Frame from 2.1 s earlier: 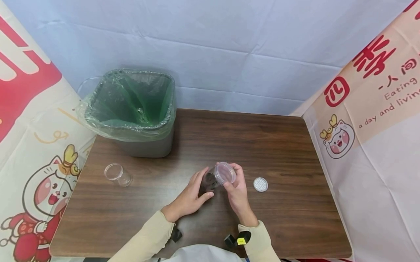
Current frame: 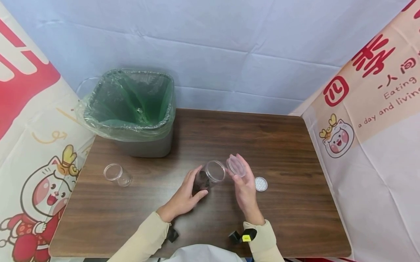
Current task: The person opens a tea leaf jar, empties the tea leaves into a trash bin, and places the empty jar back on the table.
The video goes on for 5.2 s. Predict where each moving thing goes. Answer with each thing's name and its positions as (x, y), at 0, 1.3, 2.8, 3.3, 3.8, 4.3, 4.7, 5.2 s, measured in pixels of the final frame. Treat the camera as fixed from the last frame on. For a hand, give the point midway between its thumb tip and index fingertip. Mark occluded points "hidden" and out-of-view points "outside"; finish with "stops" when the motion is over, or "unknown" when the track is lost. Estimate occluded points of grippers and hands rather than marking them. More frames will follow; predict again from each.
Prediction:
clear jar of dark tea leaves: (209, 176) (191, 177) (187, 175) stops
translucent plastic jar lid: (236, 166) (246, 172) (235, 181) stops
left hand: (210, 178) (193, 179) (190, 177) stops
right hand: (240, 164) (250, 171) (238, 180) stops

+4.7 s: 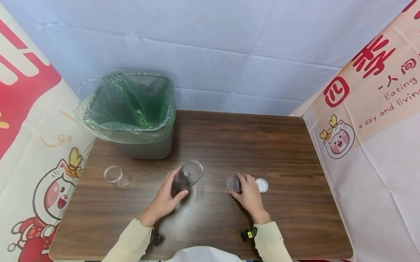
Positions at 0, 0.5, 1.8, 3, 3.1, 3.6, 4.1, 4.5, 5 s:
clear jar of dark tea leaves: (188, 177) (187, 177) (178, 172) (143, 171) (137, 172) (122, 177) (111, 177) (98, 176) (86, 165)
right hand: (237, 182) (237, 183) (238, 165) (211, 138) (207, 137) (186, 127) (175, 122) (170, 124) (170, 125)

